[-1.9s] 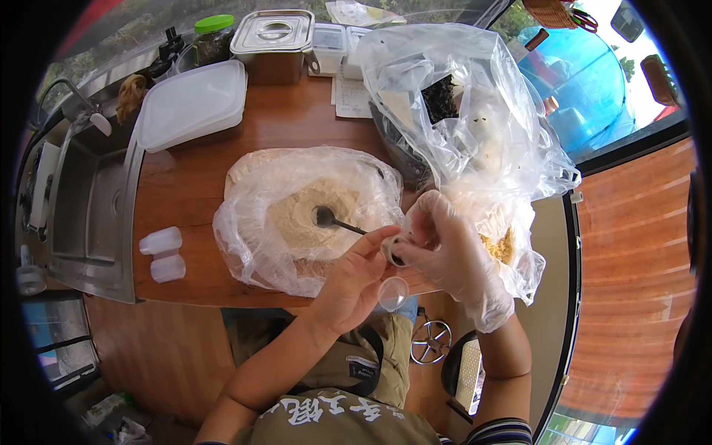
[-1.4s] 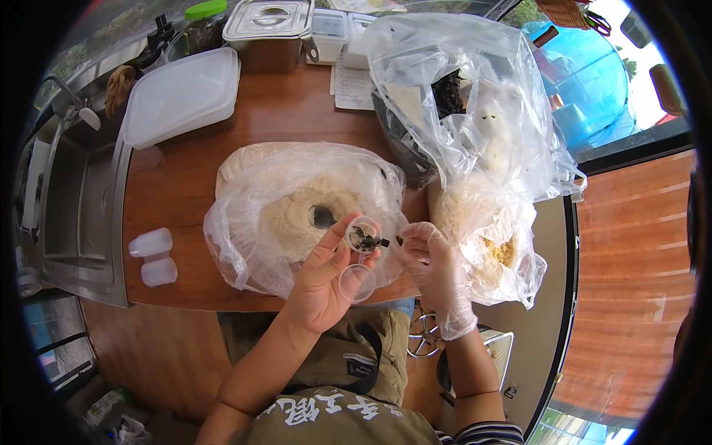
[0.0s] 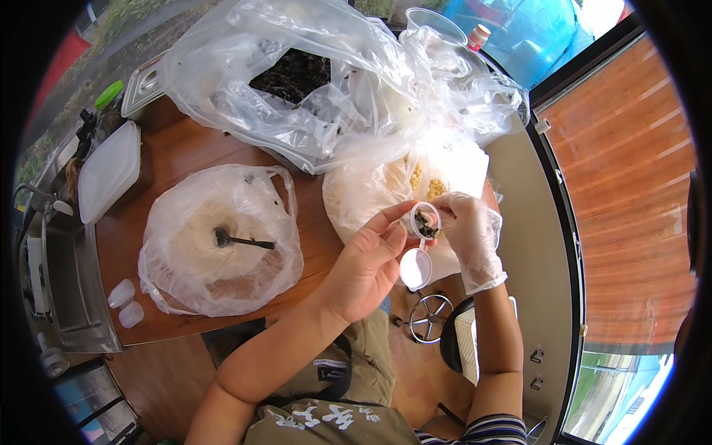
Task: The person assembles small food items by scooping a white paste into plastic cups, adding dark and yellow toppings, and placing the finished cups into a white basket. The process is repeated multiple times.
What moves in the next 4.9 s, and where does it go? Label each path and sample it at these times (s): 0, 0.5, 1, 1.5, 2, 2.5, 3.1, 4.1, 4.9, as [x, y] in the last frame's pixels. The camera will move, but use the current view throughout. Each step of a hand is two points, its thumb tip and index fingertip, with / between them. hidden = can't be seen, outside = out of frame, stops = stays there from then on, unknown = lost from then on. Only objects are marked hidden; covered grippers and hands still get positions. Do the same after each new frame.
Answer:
small clear plastic cup with hinged lid: [423, 220] [426, 221] [430, 214] [431, 224] [417, 228] [413, 231] hidden hidden hidden
stack of clear plastic cups: [126, 303] [126, 303] [126, 303] [126, 303] [126, 303] [126, 303] [126, 303] [126, 303] [140, 291]
left hand: [402, 229]/[414, 201] [416, 226]/[419, 204] [417, 226]/[420, 201] [418, 230]/[427, 205] [414, 225]/[415, 210] [412, 227]/[411, 214] [394, 368]/[413, 356] [232, 419]/[240, 401] [139, 281]/[136, 272]
right hand: [435, 212]/[435, 205] [449, 212]/[449, 205] [456, 213]/[445, 188] [440, 225]/[438, 199] [425, 220]/[416, 216] [446, 205]/[441, 196] [494, 319]/[501, 304] [193, 351]/[184, 326] [149, 281]/[150, 280]

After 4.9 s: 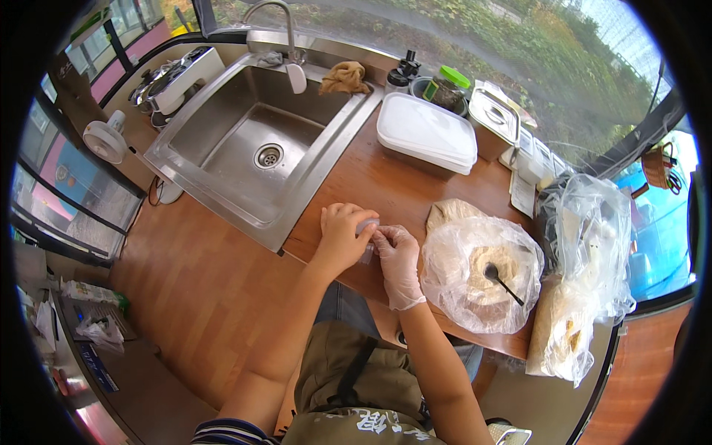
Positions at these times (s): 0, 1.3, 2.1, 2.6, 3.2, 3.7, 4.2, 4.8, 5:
small clear plastic cup with hinged lid: hidden [451, 310] [479, 277] [486, 268] [484, 268] [525, 280] [548, 275] stops
black spoon: [503, 284] [499, 280] [518, 282] [517, 277] [505, 277] [500, 274] stops
stack of clear plastic cups: [366, 234] [355, 225] stops
left hand: [370, 225]/[373, 217] [452, 318]/[452, 299] [475, 271]/[479, 270] [477, 267]/[481, 262] [472, 263]/[483, 265] [512, 274]/[522, 276] [542, 267]/[546, 268] stops
right hand: [374, 234]/[373, 233] [507, 289]/[509, 288] [525, 292]/[524, 289] [525, 294]/[529, 290] [515, 285]/[519, 278] [562, 225]/[565, 213] [582, 222]/[580, 221] [565, 247]/[569, 239] [572, 232]/[574, 229]

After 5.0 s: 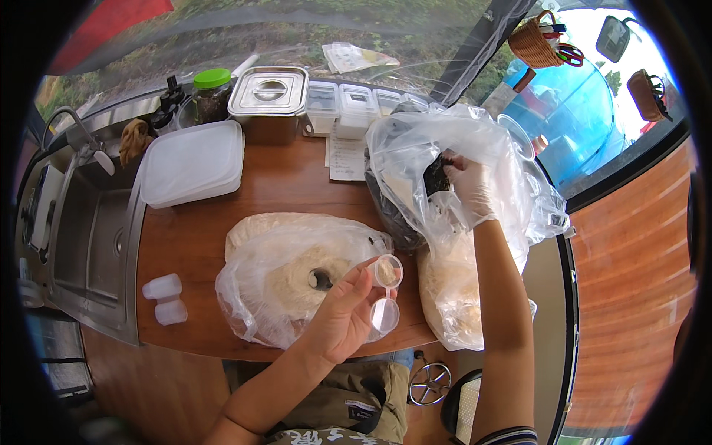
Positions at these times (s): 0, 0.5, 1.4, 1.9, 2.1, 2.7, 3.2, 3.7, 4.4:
small clear plastic cup with hinged lid: [386, 271] [398, 263] [397, 270] [390, 287] [385, 291] [382, 301] [390, 311] [370, 297] [357, 288]
left hand: [364, 271]/[388, 259] [378, 267]/[397, 249] [383, 275]/[396, 257] [375, 291]/[386, 270] [369, 294]/[382, 273] [367, 301]/[381, 278] [366, 313]/[391, 291] [349, 297]/[368, 279] [337, 290]/[355, 268]
right hand: [441, 167]/[444, 161] [448, 169]/[448, 169] [412, 269]/[406, 259] [403, 295]/[399, 276] [395, 297]/[394, 280] [382, 301]/[382, 289] [406, 322]/[398, 304] [392, 287]/[378, 271] [368, 276]/[357, 241]

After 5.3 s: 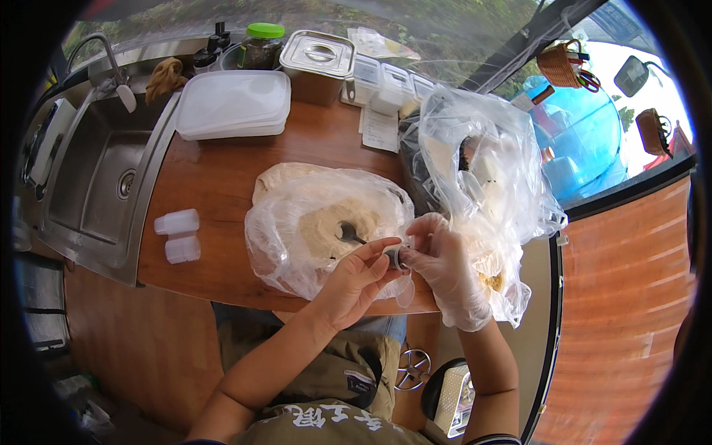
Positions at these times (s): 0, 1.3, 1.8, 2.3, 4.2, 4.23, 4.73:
small clear plastic cup with hinged lid: [397, 257] [489, 289] [488, 289] [490, 285] [485, 277] [486, 278] [484, 285]
left hand: [385, 257]/[399, 239] [485, 287]/[487, 278] [483, 287]/[485, 277] [485, 282]/[487, 274] [476, 279]/[483, 266] [476, 280]/[484, 266] [473, 284]/[481, 271]
right hand: [400, 249]/[405, 242] [500, 278]/[499, 276] [503, 276]/[503, 273] [504, 285]/[504, 275] [493, 311]/[507, 260] [495, 309]/[508, 260] [497, 286]/[492, 270]

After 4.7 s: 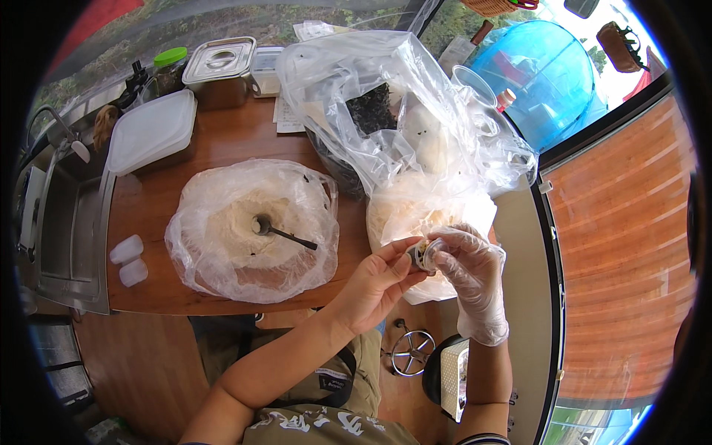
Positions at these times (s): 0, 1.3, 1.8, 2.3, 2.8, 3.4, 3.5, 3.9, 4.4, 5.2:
small clear plastic cup with hinged lid: [423, 256] [394, 315] hidden hidden hidden hidden hidden hidden hidden hidden
small clear plastic cup with hinged lid: hidden hidden hidden hidden [152, 236] [217, 294] [223, 295] [236, 287] [240, 251] [234, 251]
stack of clear plastic cups: [129, 260] [129, 260] [129, 260] [147, 252] [143, 244] [131, 250] stops
left hand: [407, 257]/[422, 239] [364, 307]/[370, 283] [259, 308]/[265, 301] [142, 245]/[137, 229] [141, 235]/[139, 222] [208, 300]/[213, 276] [215, 302]/[223, 279] [226, 289]/[239, 270] [230, 249]/[242, 237] [221, 252]/[234, 239]
right hand: [434, 256]/[429, 236] [409, 322]/[397, 310] [423, 332]/[421, 324] [151, 246]/[153, 237] [156, 245]/[157, 241] [283, 247]/[288, 238] [305, 238]/[313, 230] [295, 241]/[299, 235] [300, 241]/[306, 238] [295, 239]/[302, 235]

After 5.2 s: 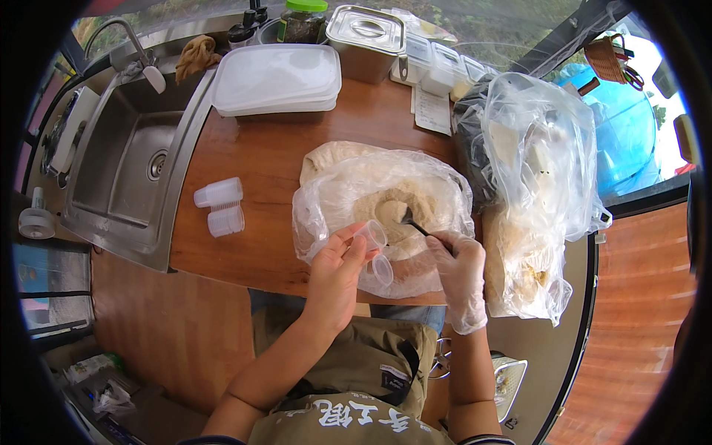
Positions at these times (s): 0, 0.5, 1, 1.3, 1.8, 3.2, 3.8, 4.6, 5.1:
small clear plastic cup with hinged lid: [369, 237] [388, 222] [395, 220] [436, 219] [507, 210] [538, 231] [537, 273] [544, 280] [547, 278]
left hand: [360, 237]/[366, 224] [378, 221]/[382, 209] [375, 219]/[389, 209] [421, 215]/[434, 208] [500, 201]/[502, 196] [530, 231]/[532, 220] [529, 267]/[534, 265] [539, 276]/[540, 270] [541, 274]/[543, 268]
right hand: [428, 238]/[431, 235] [443, 249]/[444, 233] [499, 201]/[502, 190] [497, 152]/[502, 138] [523, 141]/[521, 134] [572, 233]/[572, 222] [539, 274]/[539, 269] [560, 284]/[561, 273] [564, 298]/[576, 269]

